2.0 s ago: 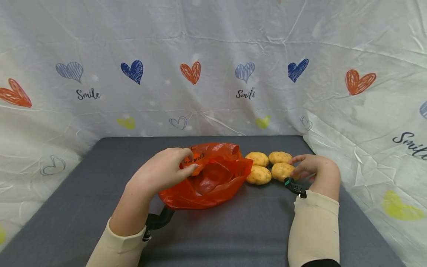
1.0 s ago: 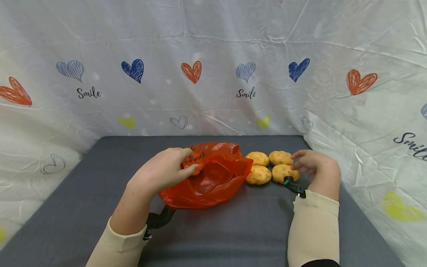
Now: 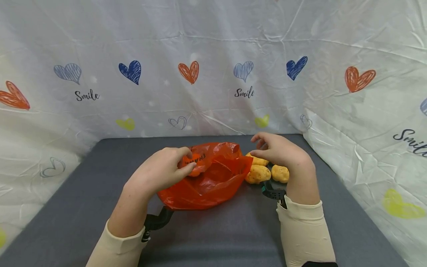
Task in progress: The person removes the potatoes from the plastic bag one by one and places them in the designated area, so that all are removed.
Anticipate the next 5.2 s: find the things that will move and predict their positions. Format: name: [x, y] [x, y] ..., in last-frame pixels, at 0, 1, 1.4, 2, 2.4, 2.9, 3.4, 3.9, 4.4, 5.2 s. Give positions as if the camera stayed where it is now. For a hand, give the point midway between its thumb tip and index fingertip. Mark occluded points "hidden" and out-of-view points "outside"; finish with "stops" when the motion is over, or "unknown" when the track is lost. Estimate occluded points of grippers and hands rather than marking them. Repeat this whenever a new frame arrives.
yellow potato: hidden hidden hidden hidden hidden hidden hidden hidden [203, 167] [215, 163]
right hand: [250, 149] [200, 170] [195, 187] [193, 182] [193, 182] [196, 178] [197, 182] [196, 176] [197, 167] [213, 161]

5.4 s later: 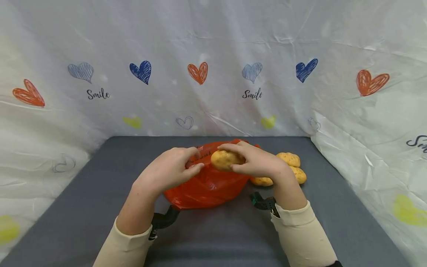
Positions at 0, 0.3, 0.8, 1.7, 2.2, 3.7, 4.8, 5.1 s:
yellow potato: [226, 160] [231, 158] [252, 166] [264, 195] [269, 193] stops
left hand: [200, 165] [198, 165] [196, 161] [193, 160] [193, 160] [197, 170] [195, 166] [192, 166]
right hand: [223, 158] [228, 158] [252, 167] [266, 197] [270, 191] [196, 184] [207, 180] [210, 177]

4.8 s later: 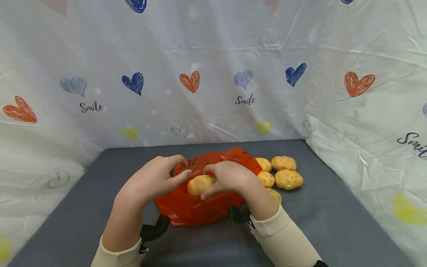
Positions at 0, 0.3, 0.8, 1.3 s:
yellow potato: [203, 185] [204, 180] [229, 170] [275, 163]
right hand: [201, 187] [203, 184] [231, 171] [277, 166]

